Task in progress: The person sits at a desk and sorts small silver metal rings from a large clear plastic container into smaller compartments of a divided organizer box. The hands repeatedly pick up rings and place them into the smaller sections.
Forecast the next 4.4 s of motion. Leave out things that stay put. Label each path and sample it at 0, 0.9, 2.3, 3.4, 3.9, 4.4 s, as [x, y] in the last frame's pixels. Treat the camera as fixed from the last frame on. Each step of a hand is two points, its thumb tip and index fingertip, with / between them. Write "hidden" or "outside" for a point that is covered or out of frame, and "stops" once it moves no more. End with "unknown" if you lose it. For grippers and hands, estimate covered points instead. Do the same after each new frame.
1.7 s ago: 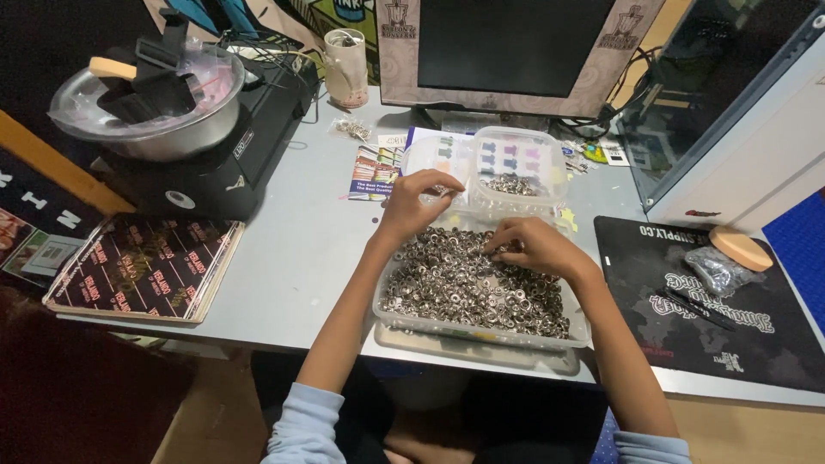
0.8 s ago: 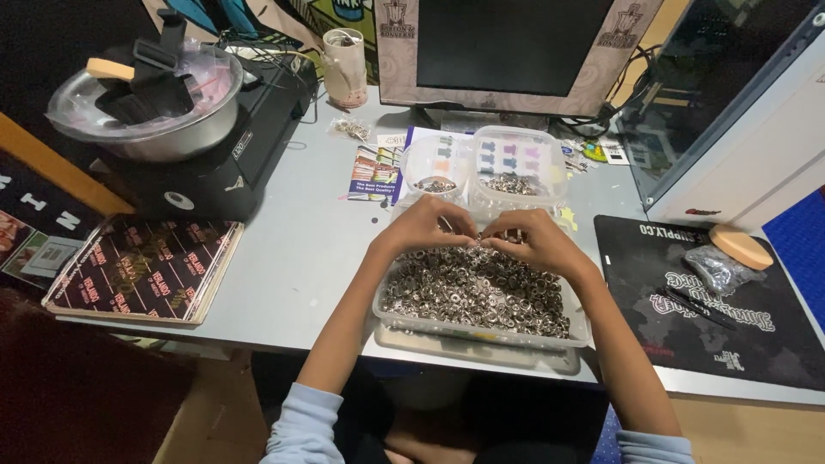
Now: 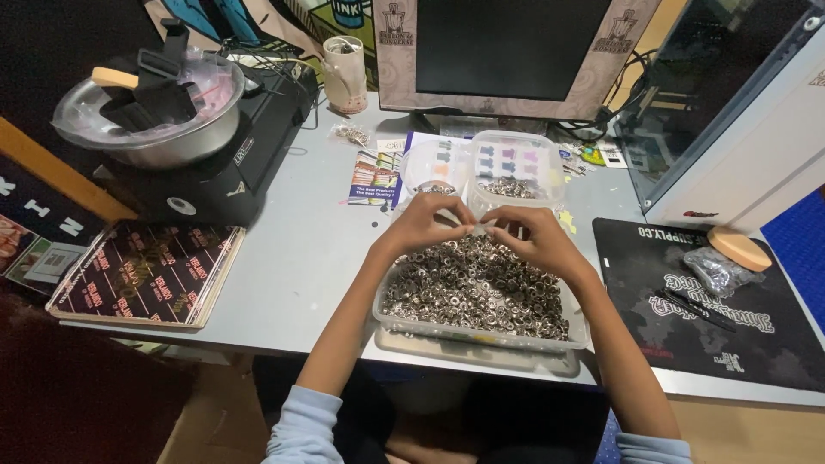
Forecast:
small silver metal ring: hidden [496, 274] [517, 202] hidden hidden hidden
small silver metal ring: hidden hidden hidden [506, 245] [489, 237] [480, 247]
left hand: [471, 233]/[470, 226] [428, 183]/[438, 171] [433, 190]/[442, 187] [434, 193]/[444, 190] [475, 241]/[479, 228] [476, 260]/[479, 249]
right hand: [486, 233]/[477, 225] [492, 276]/[490, 270] [521, 210]/[517, 201] [512, 247]/[508, 244] [497, 236]/[490, 230] [486, 248]/[479, 245]

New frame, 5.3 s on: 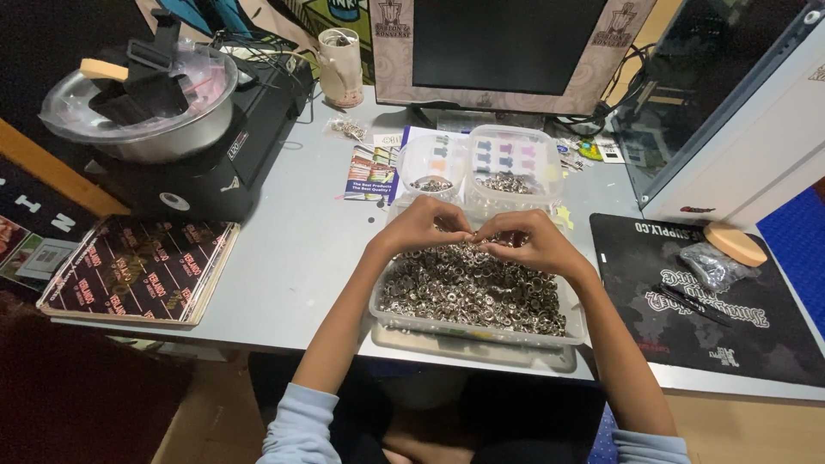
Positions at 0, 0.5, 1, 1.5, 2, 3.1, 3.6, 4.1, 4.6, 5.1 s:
small silver metal ring: [474, 237] [478, 234] [492, 227] hidden hidden hidden hidden hidden hidden hidden
small silver metal ring: hidden hidden hidden hidden hidden [485, 280] [477, 251] [474, 248] [455, 191] hidden
left hand: [470, 241]/[472, 233] [473, 238]/[473, 230] [475, 241]/[476, 230] [470, 247]/[472, 236] [468, 254]/[469, 242] [468, 257]/[469, 244] [475, 263]/[479, 252] [471, 255]/[472, 248] [455, 198]/[449, 183] [427, 182]/[438, 162]
right hand: [481, 248]/[469, 239] [489, 239]/[485, 233] [496, 226]/[489, 223] [519, 204]/[532, 150] [499, 218]/[494, 211] [484, 285]/[479, 280] [481, 249]/[479, 243] stops

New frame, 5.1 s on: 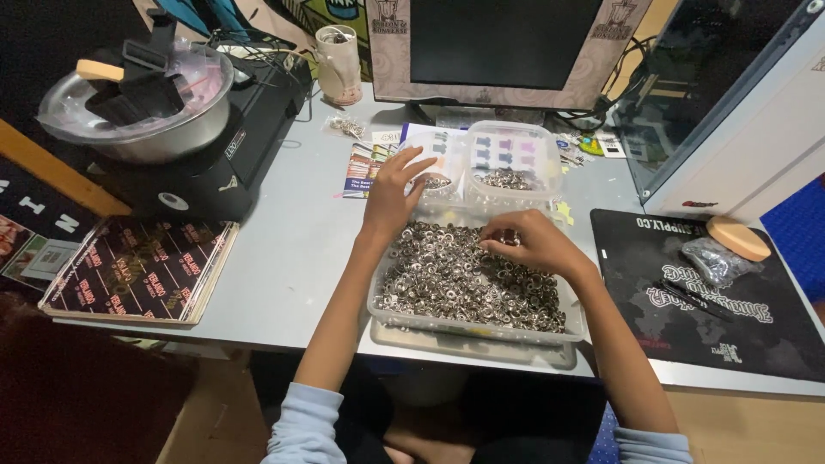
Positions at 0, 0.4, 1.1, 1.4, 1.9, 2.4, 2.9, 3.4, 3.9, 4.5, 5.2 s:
small silver metal ring: hidden hidden hidden hidden hidden hidden hidden [484, 245] [520, 182] stops
left hand: [425, 179]/[436, 160] [467, 258]/[463, 233] [468, 331]/[433, 290] [486, 323]/[453, 272] [465, 262]/[467, 242] [451, 246]/[456, 243] [461, 275]/[466, 264] [453, 266]/[454, 262] [448, 260]/[447, 254] [451, 250]/[452, 245] [450, 250]/[453, 241]
right hand: [481, 245]/[478, 242] [489, 267]/[482, 248] [498, 306]/[498, 289] [479, 302]/[476, 278] [483, 253]/[476, 232] [488, 248]/[479, 235] [483, 280]/[479, 273] [482, 249]/[480, 247] [528, 183]/[519, 179] [530, 191]/[517, 186] [528, 191]/[515, 185]

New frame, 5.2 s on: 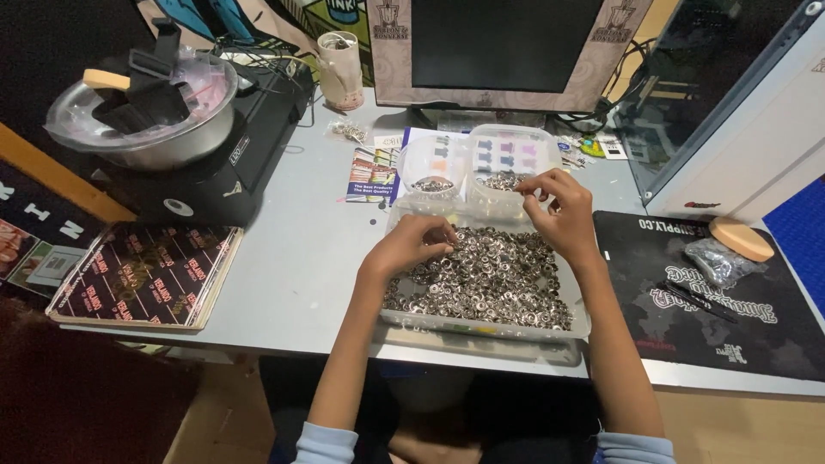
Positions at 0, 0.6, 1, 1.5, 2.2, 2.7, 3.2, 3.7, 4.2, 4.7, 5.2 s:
small silver metal ring: hidden hidden hidden hidden hidden hidden [500, 251] [466, 262] [461, 230] hidden hidden
left hand: [453, 252]/[455, 243] [453, 255]/[456, 242] [453, 257]/[456, 240] [446, 248]/[456, 230] [452, 257]/[456, 238] [452, 258]/[456, 238] [451, 257]/[457, 238] [468, 272]/[474, 256] [456, 236]/[459, 227] [413, 166]/[422, 158] [454, 186]/[458, 179]
right hand: [530, 192]/[517, 186] [529, 196]/[516, 189] [527, 192]/[522, 168] [492, 232]/[488, 230] [496, 257]/[491, 249] [502, 265]/[500, 261] [501, 255]/[497, 251] [484, 277]/[469, 262] [489, 238]/[481, 228] [480, 286]/[467, 263] [500, 239]/[499, 236]

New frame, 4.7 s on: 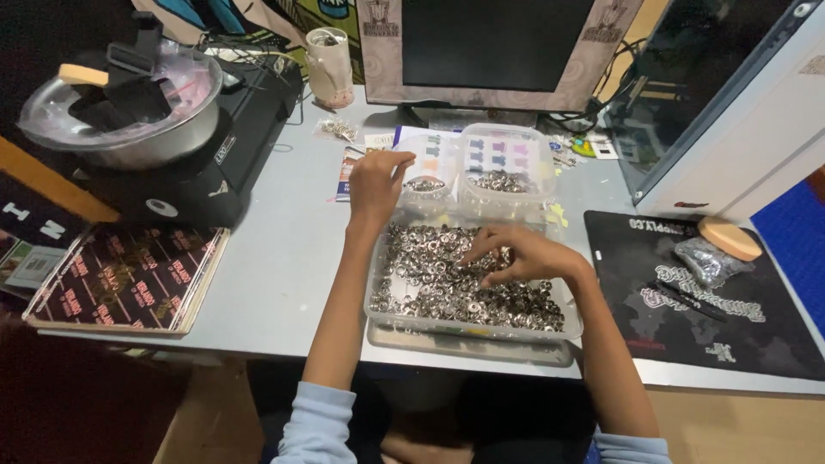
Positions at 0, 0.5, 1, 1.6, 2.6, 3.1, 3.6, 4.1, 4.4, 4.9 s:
small silver metal ring: hidden [493, 236] [472, 241] [470, 242] hidden hidden hidden hidden hidden hidden
small silver metal ring: hidden hidden hidden hidden hidden [484, 260] [485, 245] [487, 232] [492, 222] hidden
left hand: [404, 165]/[413, 158] [446, 187]/[449, 179] [467, 252]/[474, 233] [468, 247]/[471, 237] [417, 164]/[414, 146] [446, 189]/[448, 184] [453, 224]/[460, 216] [450, 261]/[455, 246] [446, 260]/[448, 252] [444, 254]/[449, 246]
right hand: [472, 289]/[459, 264] [492, 240]/[491, 237] [482, 245]/[473, 234] [481, 253]/[471, 245] [490, 262]/[477, 250] [489, 267]/[473, 254] [482, 251]/[481, 244] [489, 236]/[486, 227] [495, 229]/[490, 220] [506, 202]/[507, 173]

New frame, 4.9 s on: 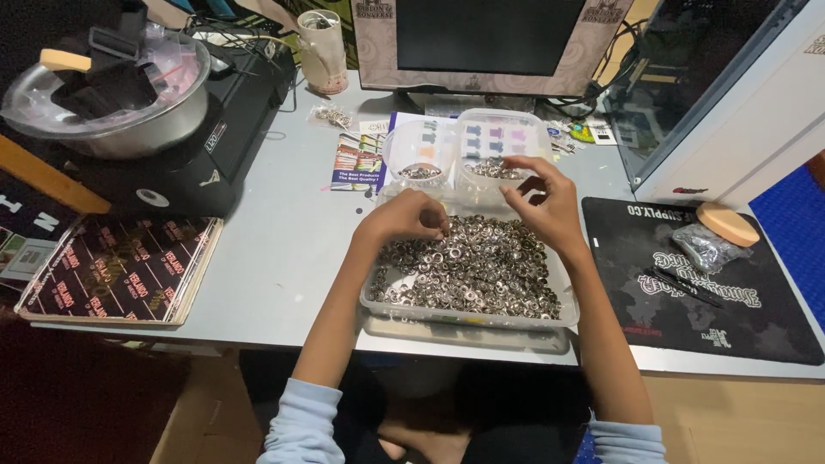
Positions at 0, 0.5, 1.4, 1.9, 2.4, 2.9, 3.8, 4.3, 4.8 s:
small silver metal ring: hidden hidden [483, 236] [469, 241] [467, 231] [436, 167] hidden hidden hidden
small silver metal ring: hidden hidden hidden hidden hidden [501, 237] [493, 212] hidden hidden
left hand: [440, 242]/[445, 234] [441, 245]/[448, 234] [461, 238]/[464, 228] [463, 254]/[472, 236] [462, 240]/[465, 231] [438, 171]/[436, 157] [412, 156]/[417, 130] [437, 182]/[445, 174] [438, 184]/[446, 180]
right hand: [503, 188]/[504, 159] [492, 197]/[492, 192] [486, 240]/[480, 235] [478, 248]/[472, 241] [479, 236]/[470, 231] [503, 243]/[499, 238] [497, 219]/[488, 210] [517, 185]/[518, 158] [481, 239]/[472, 232]

